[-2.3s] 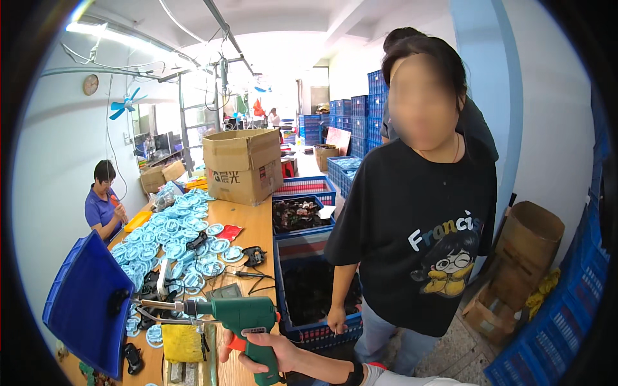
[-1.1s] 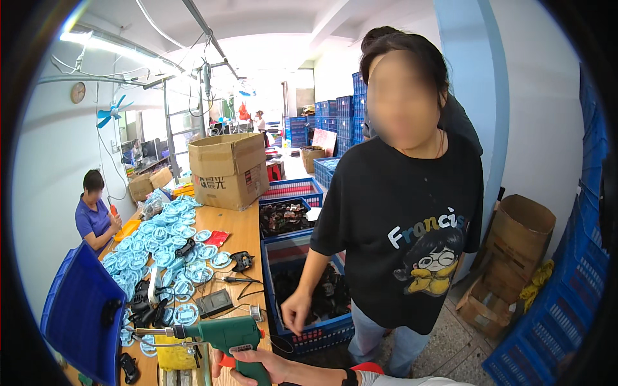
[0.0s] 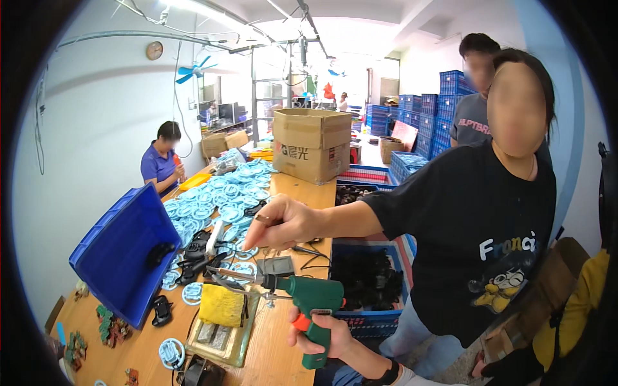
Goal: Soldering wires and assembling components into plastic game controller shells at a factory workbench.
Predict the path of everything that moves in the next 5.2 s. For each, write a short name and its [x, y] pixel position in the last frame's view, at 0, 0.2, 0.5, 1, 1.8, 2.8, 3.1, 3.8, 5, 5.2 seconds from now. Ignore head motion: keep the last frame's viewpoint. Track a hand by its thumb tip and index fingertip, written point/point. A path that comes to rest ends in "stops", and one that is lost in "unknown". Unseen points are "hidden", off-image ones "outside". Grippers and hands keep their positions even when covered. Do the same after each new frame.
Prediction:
green soldering gun: [315, 297] [318, 297] [317, 297] [313, 301] [292, 322] [319, 323] [332, 310] [362, 302] [323, 318] [318, 322]
right hand: [318, 314]/[290, 318] [321, 314]/[292, 317] [322, 316]/[293, 318] [314, 319]/[288, 323] [290, 339]/[271, 342] [321, 335]/[303, 339] [335, 320]/[319, 325] [365, 318]/[346, 320] [322, 337]/[304, 336] [316, 340]/[299, 339]

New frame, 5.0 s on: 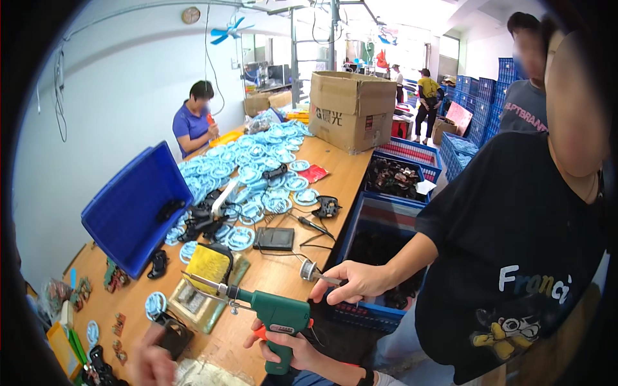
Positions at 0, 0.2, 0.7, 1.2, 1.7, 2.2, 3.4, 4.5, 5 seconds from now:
green soldering gun: [281, 314] [275, 316] [250, 324] [293, 291] [292, 292] [288, 302] [272, 332] stops
left hand: [160, 353]/[149, 328] outside/[224, 378] outside outside outside outside/[310, 384] unknown
right hand: [270, 335]/[254, 326] [264, 335]/[249, 328] [245, 341]/[230, 339] [308, 299]/[286, 305] [296, 306]/[273, 309] [307, 320]/[272, 306] [273, 355]/[248, 344] [266, 350]/[241, 341] [267, 352]/[244, 344]

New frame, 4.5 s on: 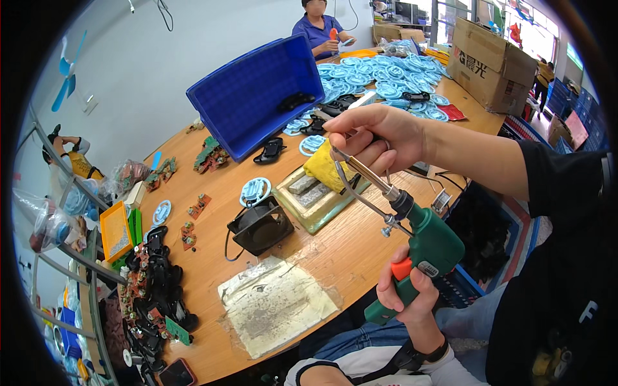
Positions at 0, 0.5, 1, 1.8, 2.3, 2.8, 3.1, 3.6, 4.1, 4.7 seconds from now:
green soldering gun: [432, 241] [431, 244] [423, 251] [410, 256] [416, 259] [419, 261] [412, 252] stops
right hand: [420, 267]/[389, 249] [418, 271]/[388, 254] [413, 281]/[382, 268] [413, 284]/[375, 274] [412, 291]/[375, 276] [417, 290]/[377, 279] [410, 306]/[371, 268] [409, 322]/[381, 263] [414, 321]/[384, 267] [426, 270]/[373, 275]

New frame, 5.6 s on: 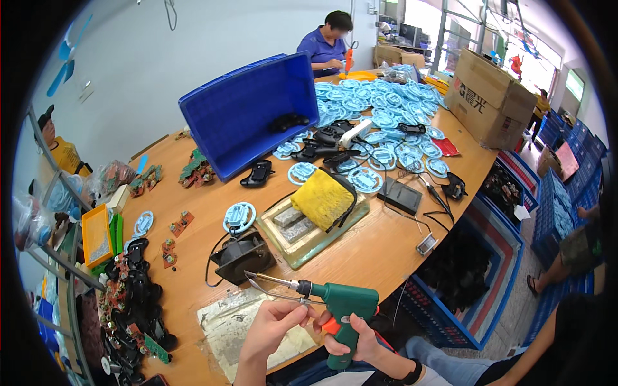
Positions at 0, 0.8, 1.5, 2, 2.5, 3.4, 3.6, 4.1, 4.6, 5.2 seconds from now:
green soldering gun: [349, 304] [362, 308] [392, 311] [389, 311] [429, 276] [459, 259] [459, 258] [451, 245] [417, 253] [381, 276]
black controller shell: hidden hidden hidden hidden hidden hidden hidden [216, 181] [248, 345] [254, 351]
black controller shell: hidden hidden hidden hidden hidden hidden hidden [284, 153] [258, 321] [262, 325]
black controller shell: hidden hidden hidden hidden hidden hidden hidden [278, 167] [310, 347] [273, 346]
black controller shell: hidden hidden hidden hidden hidden hidden hidden [298, 136] [284, 302] [279, 292]
left hand: [305, 310]/[316, 311] [308, 307]/[320, 310] [347, 316]/[358, 321] [341, 319]/[355, 324] [338, 263]/[339, 256] [316, 168]/[330, 150] [312, 158]/[329, 146] [270, 202]/[278, 157] [285, 358]/[304, 330] [290, 369]/[275, 340]
right hand: [356, 314]/[319, 321] [359, 321]/[340, 327] [389, 327]/[362, 328] [389, 329]/[356, 329] [439, 292]/[411, 289] [460, 271]/[442, 263] [459, 269]/[440, 262] [453, 255]/[434, 254] [421, 265]/[400, 266] [386, 285]/[365, 288]

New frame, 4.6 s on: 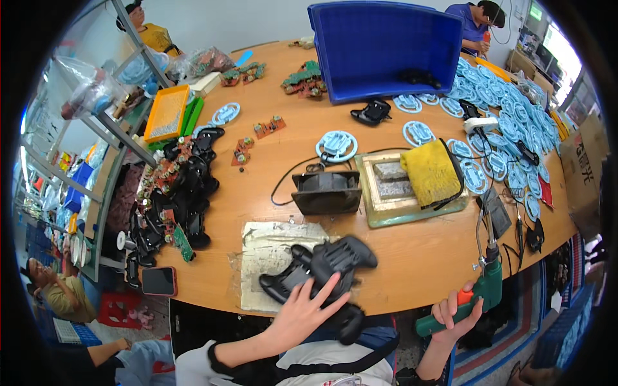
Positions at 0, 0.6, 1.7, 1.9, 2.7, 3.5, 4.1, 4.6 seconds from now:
green soldering gun: [488, 285] [447, 284] [441, 285] [441, 285] [438, 289] [432, 288] [409, 287] [429, 286]
black controller shell: [283, 283] [284, 288] [257, 274] [248, 264] [245, 268] [242, 269] stops
black controller shell: [311, 267] [311, 270] [290, 264] [290, 264] [290, 264] [283, 268] [292, 280] [292, 280]
black controller shell: [348, 321] [313, 301] [313, 301] [313, 301] [313, 301] [313, 301] [313, 301] [328, 322]
black controller shell: [344, 257] [347, 244] stops
left hand: [310, 311]/[346, 294] [306, 321]/[312, 288] [236, 293]/[250, 281] [224, 282]/[237, 270] [263, 308]/[258, 288] [299, 306]/[297, 304] [237, 285]/[236, 276] [317, 343]/[332, 333]
right hand: [483, 297]/[468, 286] [445, 296]/[426, 286] [439, 297]/[418, 289] [440, 298]/[419, 289] [437, 300]/[416, 292] [433, 300]/[410, 292] [413, 297]/[385, 293] [435, 299]/[406, 293]

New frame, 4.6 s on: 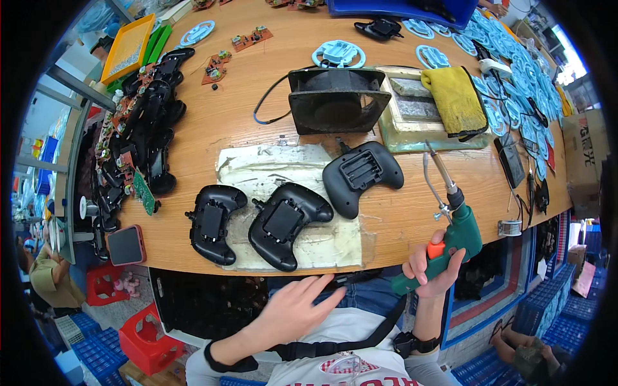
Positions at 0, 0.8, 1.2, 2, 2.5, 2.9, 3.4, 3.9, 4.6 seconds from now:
green soldering gun: [462, 234] [467, 231] [462, 230] [487, 240] [496, 241] [498, 240] [492, 233] [485, 222] [479, 223]
black controller shell: [285, 223] [283, 220] [242, 225] [242, 223] [242, 223] [242, 223] [242, 223] [242, 223] [295, 223]
black controller shell: [340, 281] [350, 244] [298, 228] [294, 224] [294, 224] [294, 224] [294, 224] [343, 218] [359, 229]
black controller shell: [360, 174] [360, 174] [360, 174] [388, 255] [401, 267] [392, 210] [401, 214] [408, 208] [408, 208]
left hand: [323, 305]/[341, 292] [336, 288]/[344, 244] [296, 268]/[288, 229] [370, 282]/[396, 265] [375, 283]/[394, 263] [393, 231]/[395, 217] [390, 269]/[406, 227] [371, 267]/[367, 212] [309, 252]/[295, 213]
right hand: [468, 250]/[434, 240] [474, 247]/[441, 236] [468, 242]/[436, 232] [485, 253]/[467, 240] [490, 253]/[476, 242] [493, 253]/[479, 240] [487, 247]/[470, 234] [484, 237]/[462, 229] [476, 243]/[452, 233]

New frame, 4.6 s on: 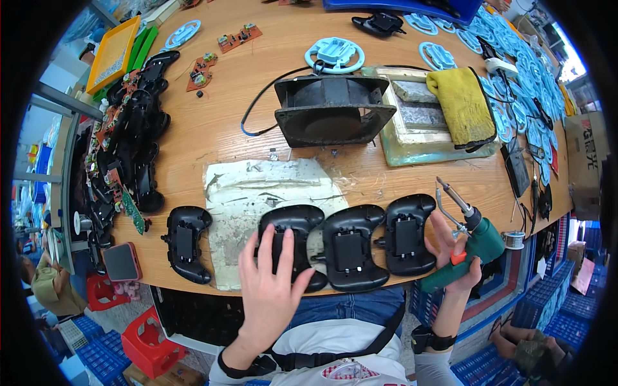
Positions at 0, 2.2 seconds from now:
green soldering gun: [483, 242] [499, 230]
black controller shell: [289, 243] [302, 254]
small brown circuit board: [201, 72] [209, 120]
left hand: [304, 272]/[289, 235] [198, 120]/[194, 116]
right hand: [478, 262]/[454, 251] [493, 243]/[481, 235]

